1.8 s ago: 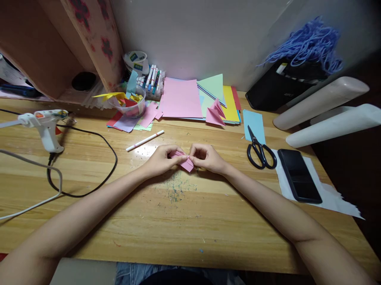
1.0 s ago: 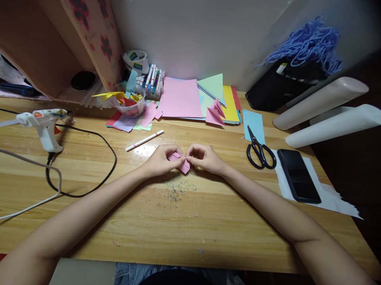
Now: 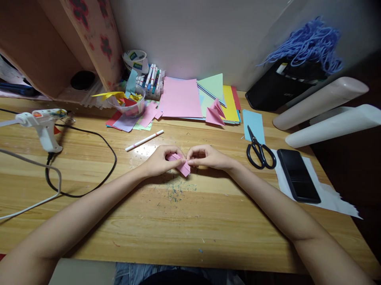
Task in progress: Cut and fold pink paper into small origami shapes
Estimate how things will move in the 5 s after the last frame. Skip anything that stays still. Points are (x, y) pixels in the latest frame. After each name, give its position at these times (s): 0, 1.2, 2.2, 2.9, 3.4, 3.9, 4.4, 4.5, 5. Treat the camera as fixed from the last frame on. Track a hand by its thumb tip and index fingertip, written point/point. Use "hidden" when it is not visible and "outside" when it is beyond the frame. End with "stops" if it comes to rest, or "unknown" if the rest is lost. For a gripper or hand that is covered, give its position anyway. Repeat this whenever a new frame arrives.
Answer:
small folded pink origami piece: (182, 165) (186, 157) (185, 163) (184, 164) (183, 168) (183, 168) (182, 168) (182, 169) (187, 152)
left hand: (185, 161)/(182, 164) (184, 151)/(181, 155) (185, 158)/(180, 161) (183, 158)/(182, 162) (180, 163)/(180, 165) (182, 162)/(180, 165) (180, 163)/(179, 166) (179, 163)/(178, 165) (183, 154)/(177, 158)
right hand: (188, 164)/(188, 164) (185, 152)/(188, 152) (185, 159)/(188, 158) (185, 160)/(187, 159) (185, 164)/(186, 163) (184, 163)/(186, 163) (184, 165)/(186, 164) (185, 164)/(186, 164) (185, 156)/(186, 153)

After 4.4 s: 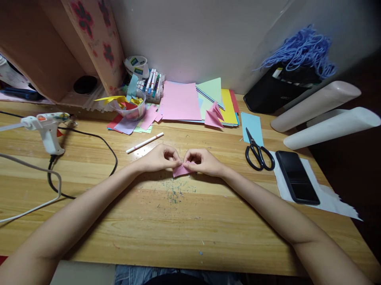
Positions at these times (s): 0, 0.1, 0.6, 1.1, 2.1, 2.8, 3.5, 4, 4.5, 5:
small folded pink origami piece: (182, 170) (182, 171) (186, 154) (187, 163) (187, 165) (188, 167) (187, 164) (187, 160) (186, 164) (185, 166)
left hand: (179, 165)/(178, 168) (179, 165)/(178, 167) (182, 156)/(176, 160) (185, 156)/(180, 165) (184, 159)/(181, 160) (183, 160)/(181, 164) (185, 158)/(182, 161) stops
right hand: (184, 166)/(186, 166) (184, 166)/(186, 166) (184, 158)/(185, 155) (185, 158)/(187, 156) (185, 159)/(190, 158) (185, 163)/(190, 160) (185, 159)/(189, 158) (186, 155)/(187, 154) (187, 157)/(184, 155) (189, 161)/(182, 158)

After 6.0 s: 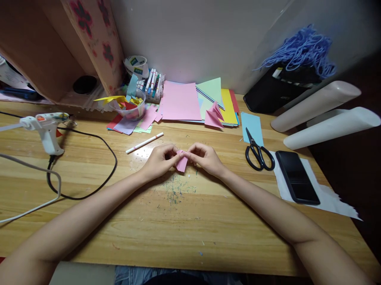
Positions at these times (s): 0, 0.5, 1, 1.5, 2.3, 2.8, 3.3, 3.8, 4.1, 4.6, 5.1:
small folded pink origami piece: (182, 162) (180, 160) (178, 158) (179, 159) (183, 159) (182, 158) (181, 163) (182, 161) (180, 154) (185, 152) (184, 151)
left hand: (184, 154)/(179, 159) (183, 153)/(180, 158) (182, 154)/(181, 155) (182, 155)/(182, 155) (184, 158)/(184, 146) (183, 156)/(181, 145) (183, 154)/(182, 158) (182, 153)/(178, 159) (178, 148)/(177, 151) (183, 151)/(184, 158) (184, 153)/(183, 163)
right hand: (185, 156)/(188, 157) (184, 156)/(186, 158) (183, 160)/(187, 161) (183, 159)/(187, 160) (184, 154)/(186, 159) (184, 159)/(188, 162) (184, 155)/(186, 157) (187, 152)/(192, 154) (182, 160)/(185, 160) (190, 148)/(191, 148) (188, 151)/(189, 150)

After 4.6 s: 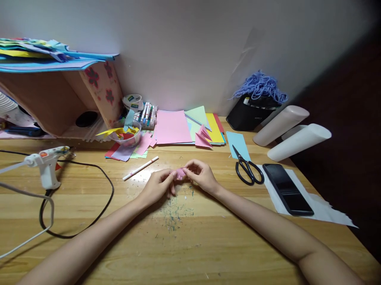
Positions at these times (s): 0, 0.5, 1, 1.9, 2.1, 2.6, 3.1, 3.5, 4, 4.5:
small folded pink origami piece: (180, 174) (179, 174) (179, 178) (181, 183) (179, 184) (178, 182) (177, 179) stops
left hand: (178, 174)/(180, 180) (179, 176)/(179, 185) (179, 176)/(181, 187) (180, 179)/(181, 189) (180, 178)/(180, 189) (177, 176)/(178, 186) stops
right hand: (184, 170)/(185, 170) (182, 173)/(184, 172) (185, 178)/(176, 172) (186, 180)/(177, 176) (185, 182)/(176, 179) (184, 182)/(177, 179) (180, 178)/(181, 178) stops

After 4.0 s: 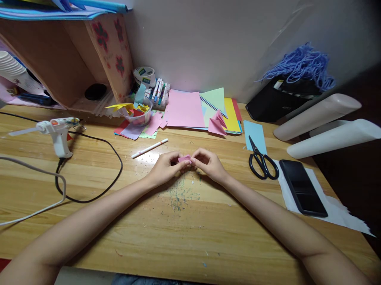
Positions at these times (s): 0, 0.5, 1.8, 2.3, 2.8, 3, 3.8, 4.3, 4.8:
small folded pink origami piece: (185, 161) (186, 163) (185, 162) (186, 163) (185, 163) (185, 163) (185, 164) (191, 151) (196, 137)
left hand: (190, 162)/(185, 168) (189, 162)/(185, 169) (190, 162)/(185, 167) (189, 160)/(188, 167) (189, 161)/(187, 167) (190, 162)/(186, 167) (188, 161)/(184, 167) (180, 152)/(184, 154) (184, 162)/(191, 158)
right hand: (191, 161)/(193, 162) (191, 161)/(192, 163) (189, 163)/(192, 163) (189, 164)/(193, 163) (189, 163)/(192, 165) (190, 162)/(190, 166) (190, 164)/(187, 171) (197, 152)/(194, 157) (218, 136)/(215, 130)

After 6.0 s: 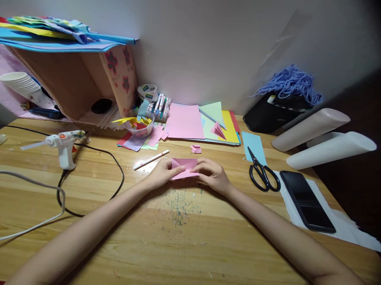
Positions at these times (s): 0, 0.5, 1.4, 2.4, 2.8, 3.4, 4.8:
creased pink paper square: (185, 169) (188, 167) (188, 169) (186, 174) (191, 174) (188, 172) (187, 174)
left hand: (187, 168)/(181, 179) (189, 171)/(190, 171) (186, 168)/(185, 171) (186, 171)/(186, 173) stops
right hand: (195, 173)/(192, 173) (194, 168)/(198, 172) (194, 168)/(197, 167) (192, 173)/(194, 171) (186, 179)/(187, 177) (191, 170)/(190, 177) (190, 173)/(193, 178)

